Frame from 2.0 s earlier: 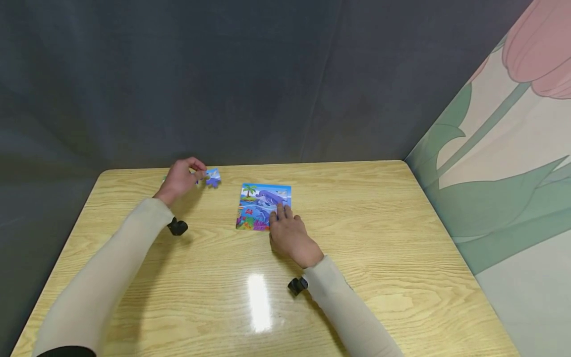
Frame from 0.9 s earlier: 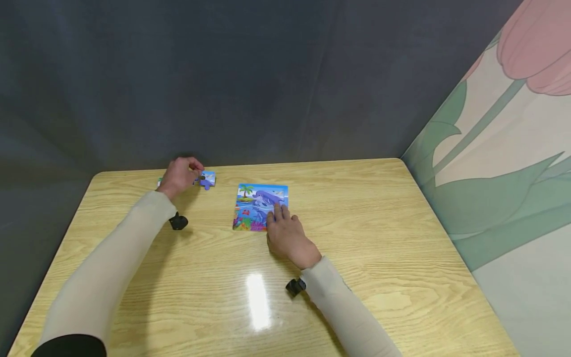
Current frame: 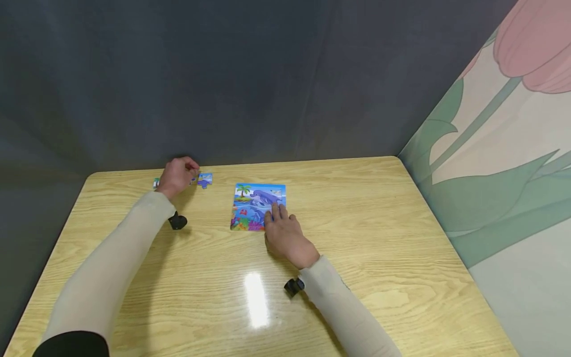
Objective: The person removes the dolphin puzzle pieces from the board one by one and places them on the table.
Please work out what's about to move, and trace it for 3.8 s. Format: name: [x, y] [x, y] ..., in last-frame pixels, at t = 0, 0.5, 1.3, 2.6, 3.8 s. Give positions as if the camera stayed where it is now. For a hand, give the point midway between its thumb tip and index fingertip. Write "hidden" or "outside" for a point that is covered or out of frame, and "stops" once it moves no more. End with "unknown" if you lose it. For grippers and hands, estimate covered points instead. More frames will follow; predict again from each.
left hand: [204, 171] [210, 173] [251, 206] [250, 204] [247, 203]

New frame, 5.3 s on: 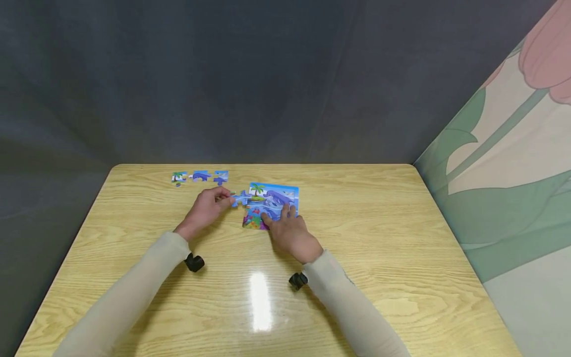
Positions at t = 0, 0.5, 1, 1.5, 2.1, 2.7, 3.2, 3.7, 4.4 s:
blue water puzzle piece: [240, 199] [220, 199] [203, 197] [187, 197] [178, 196] stops
left hand: [240, 199] [218, 199] [201, 196] [185, 196] [176, 196] [177, 197] [176, 198] [173, 198] [180, 197]

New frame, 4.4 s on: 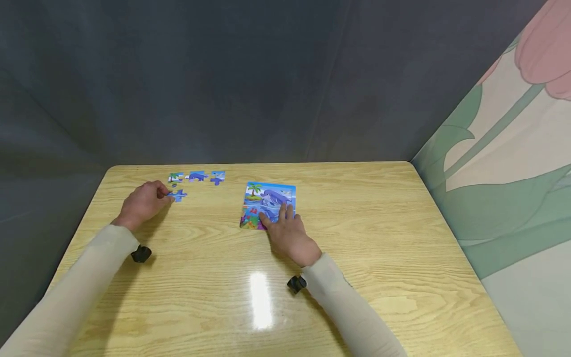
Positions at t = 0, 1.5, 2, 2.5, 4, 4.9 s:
left hand: [177, 198] [234, 205] [269, 207] [273, 205] [273, 201] [273, 200]

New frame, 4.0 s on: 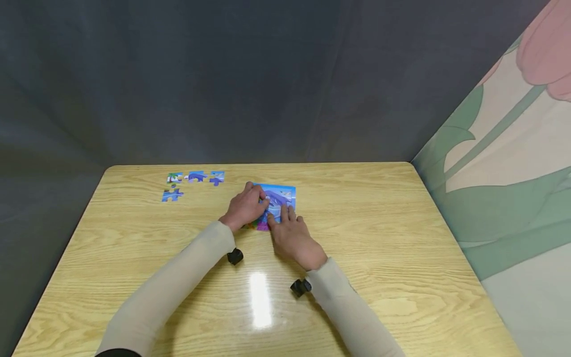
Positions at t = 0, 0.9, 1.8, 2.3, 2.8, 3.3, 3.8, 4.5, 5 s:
dolphin face puzzle piece: [271, 205] [272, 204] [270, 204] [260, 203] [250, 204] [239, 210] [225, 206] [211, 203] [203, 201]
left hand: [273, 201] [273, 200] [271, 199] [261, 199] [251, 199] [244, 201] [228, 201] [211, 200] [203, 196]

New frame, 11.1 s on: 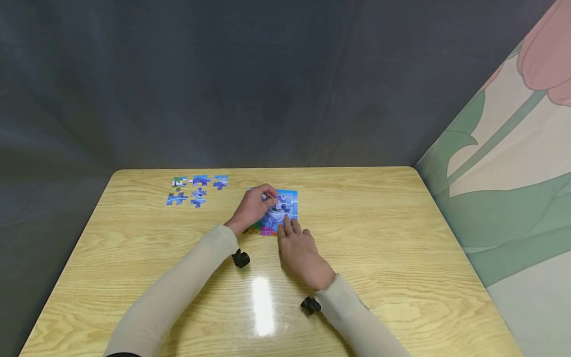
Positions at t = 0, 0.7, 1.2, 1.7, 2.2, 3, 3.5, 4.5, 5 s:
dolphin body puzzle piece: [283, 203] [270, 202] [259, 200] [249, 200] [241, 201] [223, 197] [219, 195] stops
left hand: [285, 199] [270, 196] [260, 196] [250, 197] [242, 198] [224, 193] [218, 192] [219, 194] [223, 198]

